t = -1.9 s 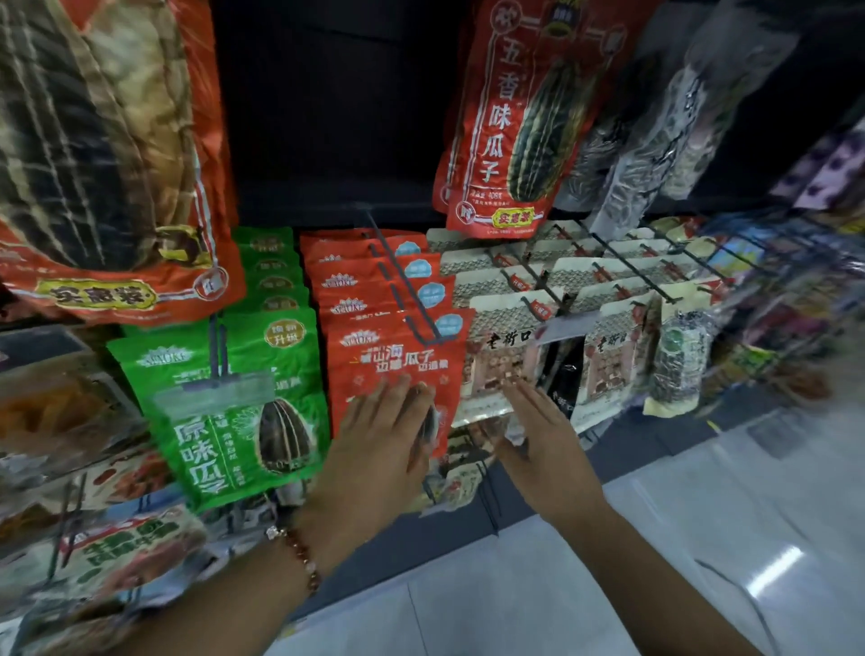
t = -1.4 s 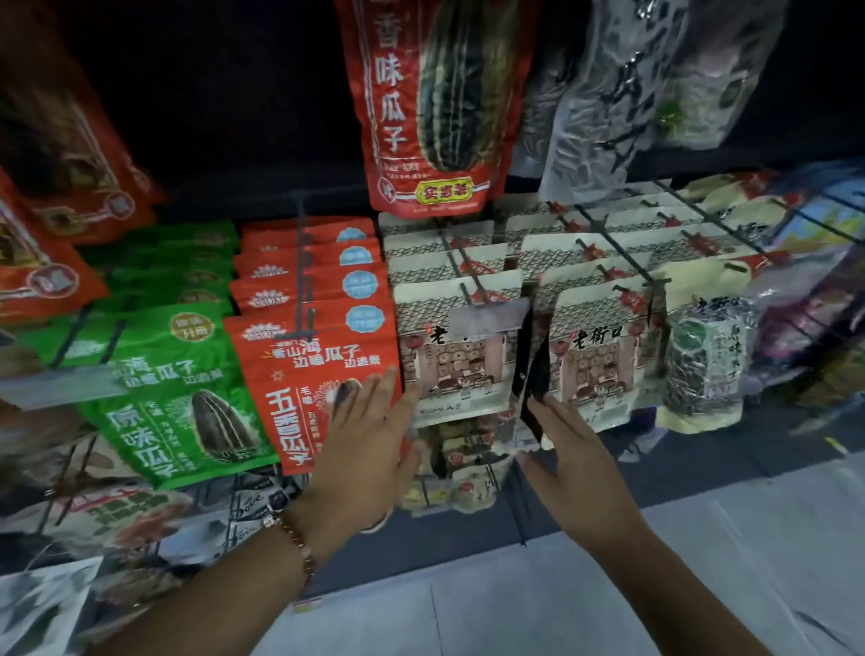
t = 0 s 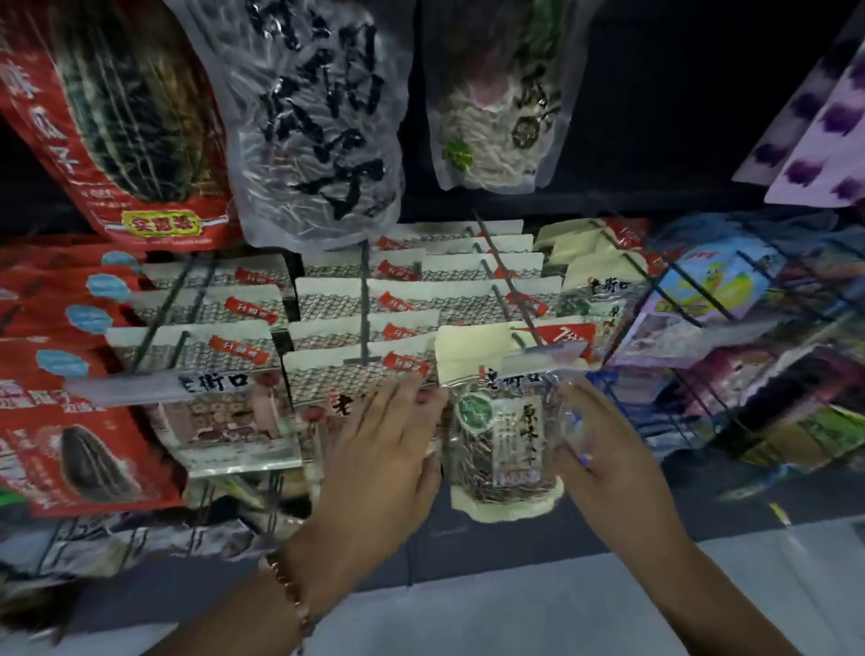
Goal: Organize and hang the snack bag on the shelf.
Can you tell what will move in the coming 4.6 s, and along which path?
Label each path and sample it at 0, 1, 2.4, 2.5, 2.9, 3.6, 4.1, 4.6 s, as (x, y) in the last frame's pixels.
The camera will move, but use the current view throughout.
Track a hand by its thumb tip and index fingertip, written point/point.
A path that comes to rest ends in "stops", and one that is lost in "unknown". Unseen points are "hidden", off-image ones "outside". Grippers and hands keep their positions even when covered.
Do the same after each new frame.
cream-edged clear sunflower seed bag: (506, 422) (514, 450) (662, 409) (654, 389) (628, 354) (609, 332) stops
left hand: (433, 453)/(436, 390) (482, 409)/(483, 403) (670, 334)/(671, 354) (662, 321)/(673, 337) (628, 294)/(627, 309) (644, 330)/(639, 277) (520, 461)/(511, 391) (459, 410)/(454, 340)
right hand: (551, 436)/(557, 376) (591, 395)/(592, 394) (740, 336)/(730, 336) (728, 325)/(729, 329) (693, 291)/(695, 293) (708, 322)/(731, 263) (633, 429)/(654, 354) (568, 364)/(574, 292)

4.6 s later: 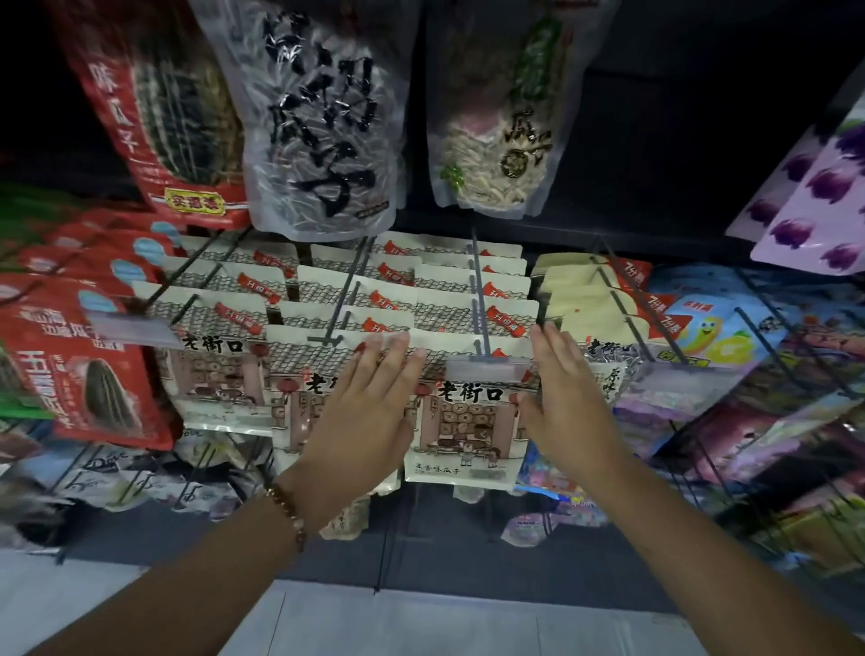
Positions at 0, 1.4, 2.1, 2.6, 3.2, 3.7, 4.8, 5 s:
white storefront-print seed bag: (468, 413) (447, 559) (283, 533) (152, 467) (105, 439) (108, 437) (166, 398) (180, 395)
white storefront-print seed bag: (216, 363) (216, 363) (216, 363) (216, 363) (215, 378) (223, 430) (202, 461) (180, 467)
left hand: (411, 406)/(416, 341) (425, 501)/(384, 506) (252, 476)/(231, 492) (97, 412)/(96, 430) (36, 371)/(50, 390) (62, 357)/(74, 369) (141, 331)/(137, 339) (142, 334)/(133, 340)
right hand: (521, 383)/(536, 316) (478, 504)/(491, 506) (310, 448)/(312, 458) (220, 331)/(218, 265) (173, 339)/(179, 336) (182, 390)/(173, 416) (147, 391)/(146, 406) (85, 393)/(149, 404)

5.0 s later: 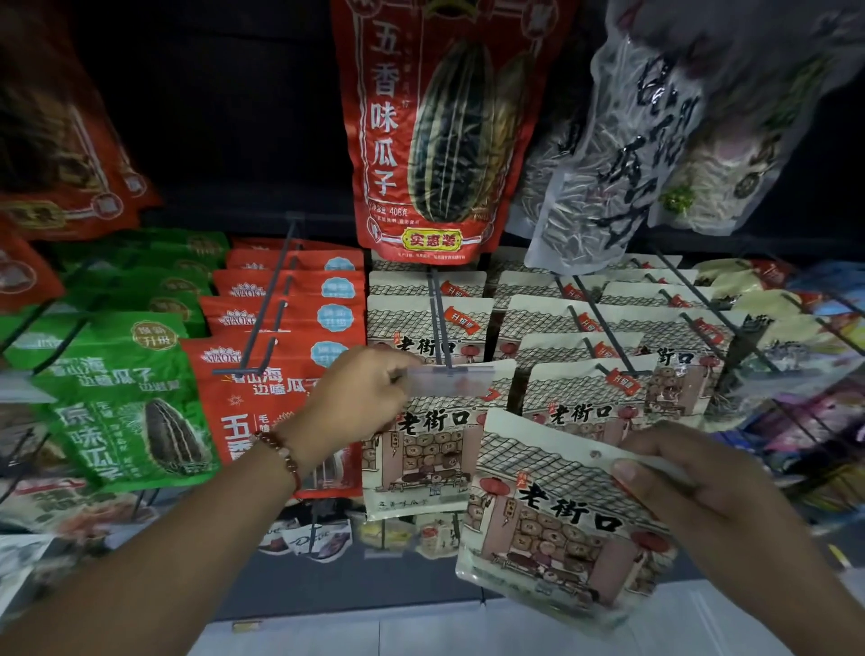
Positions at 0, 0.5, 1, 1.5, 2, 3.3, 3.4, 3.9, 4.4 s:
white storefront-print seed bag: (426, 441) (419, 446) (424, 434) (422, 417) (431, 398) stops
white storefront-print seed bag: (568, 521) (546, 500) (532, 514) (526, 506) (523, 507) (604, 566) (604, 560) (577, 573) (564, 531)
white storefront-print seed bag: (584, 406) (584, 406) (584, 406) (584, 406) (584, 406) (584, 406) (584, 406) (581, 434) (608, 465)
left hand: (406, 384)/(433, 393) (417, 385)/(427, 391) (433, 380)/(426, 403) (423, 342)/(405, 370) (369, 382)/(384, 321) (590, 516)/(563, 517) (594, 513)/(569, 515) (555, 517)/(534, 536) (539, 478)/(513, 501)
right hand: (629, 466)/(612, 465) (593, 447)/(590, 459) (590, 465)/(582, 462) (583, 458)/(573, 455) (566, 460)/(567, 475) (620, 510)/(619, 514) (643, 481)/(620, 463) (608, 371)/(604, 350) (653, 423)/(651, 428)

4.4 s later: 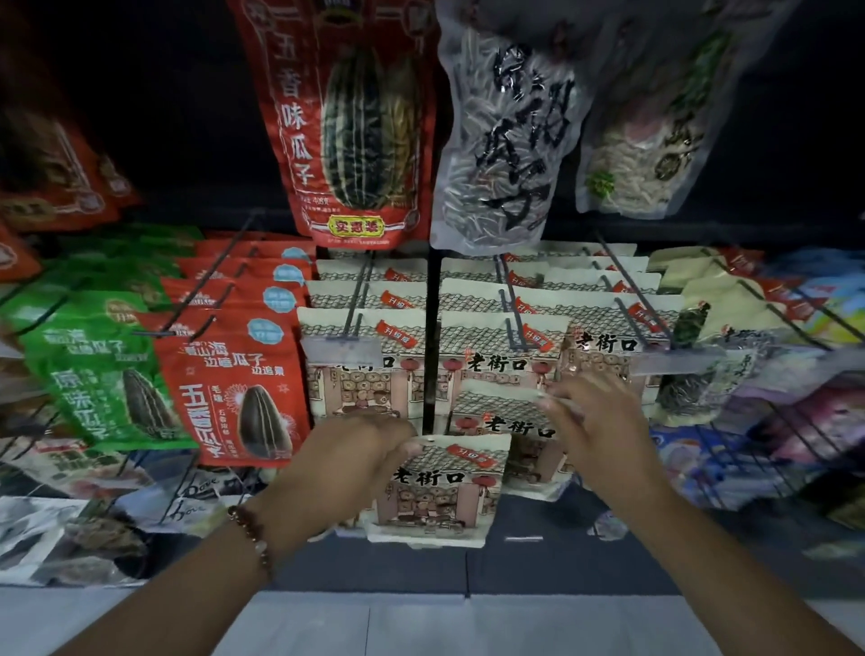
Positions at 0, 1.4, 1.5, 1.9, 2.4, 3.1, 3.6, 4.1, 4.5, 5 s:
white storefront-print seed bag: (438, 490) (515, 416) (513, 414) (505, 407) (499, 410) stops
white storefront-print seed bag: (514, 440) (712, 464) (708, 461) (694, 453) (678, 459) (672, 463) (641, 443) (637, 413) (638, 416) (637, 420)
left hand: (420, 440)/(394, 459) (504, 351)/(494, 371) (500, 347)/(493, 369) (500, 330)/(489, 346) (493, 402)/(494, 369) (661, 395)/(638, 398) (626, 373)/(610, 377) (612, 349)/(612, 347) (613, 351)/(606, 349) (613, 350)/(605, 347)
right hand: (540, 394)/(546, 401) (778, 404)/(760, 410) (772, 403)/(756, 409) (761, 399)/(744, 405) (726, 406)/(712, 412) (710, 401)/(701, 404) (690, 376)/(687, 382) (682, 351)/(669, 348) stops

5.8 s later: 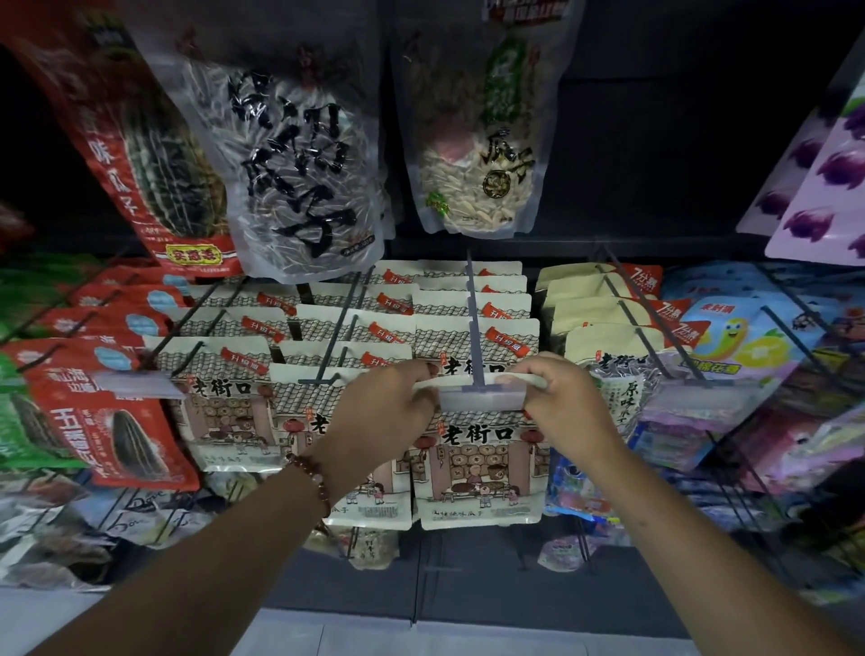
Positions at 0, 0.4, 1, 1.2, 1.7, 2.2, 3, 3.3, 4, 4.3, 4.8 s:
blue and pink marshmallow bag: hidden hidden hidden hidden (843, 414) (843, 414) (843, 414) (843, 414) (837, 421) (858, 461) outside
left hand: (431, 382)/(435, 373) (440, 372)/(438, 369) (393, 467)/(402, 407) (385, 482)/(392, 418) (379, 500)/(376, 413) (627, 573)/(619, 461) outside outside outside outside outside
right hand: (506, 383)/(496, 380) (504, 353)/(506, 356) (520, 406)/(549, 345) (523, 452)/(568, 394) (496, 531)/(545, 452) (819, 638)/(836, 537) outside outside outside outside outside

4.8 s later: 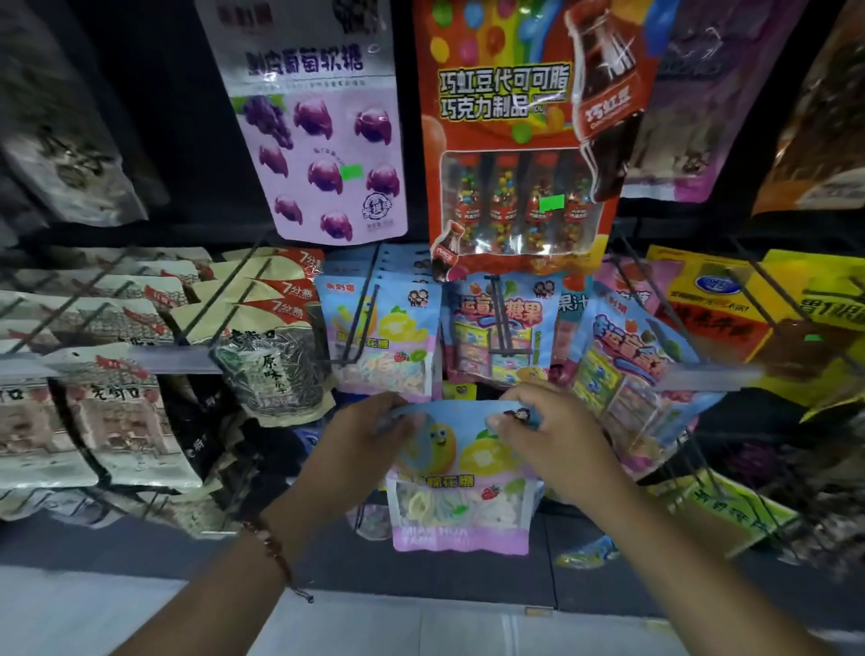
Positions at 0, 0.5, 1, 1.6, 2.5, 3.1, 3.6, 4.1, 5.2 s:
blue and pink marshmallow bag: (462, 477) (383, 444) (379, 420) (378, 410) (381, 377) stops
blue colorful candy bag: (632, 381) (632, 381) (632, 381) (632, 381) (632, 381) (632, 381) (632, 381) (632, 381) (619, 499)
left hand: (413, 414)/(414, 424) (315, 371)/(324, 375) (320, 351)/(329, 355) (327, 343)/(336, 341) (340, 431)/(350, 379) (474, 465)/(475, 401) (610, 442)/(605, 371) (622, 386)/(622, 313) (602, 426)/(609, 421)
right hand: (490, 413)/(497, 410) (378, 373)/(391, 370) (386, 360)/(382, 363) (386, 348)/(391, 355) (409, 398)/(433, 341) (552, 453)/(574, 392) (710, 454)/(717, 404) (718, 396)/(762, 324) (693, 440)/(701, 442)

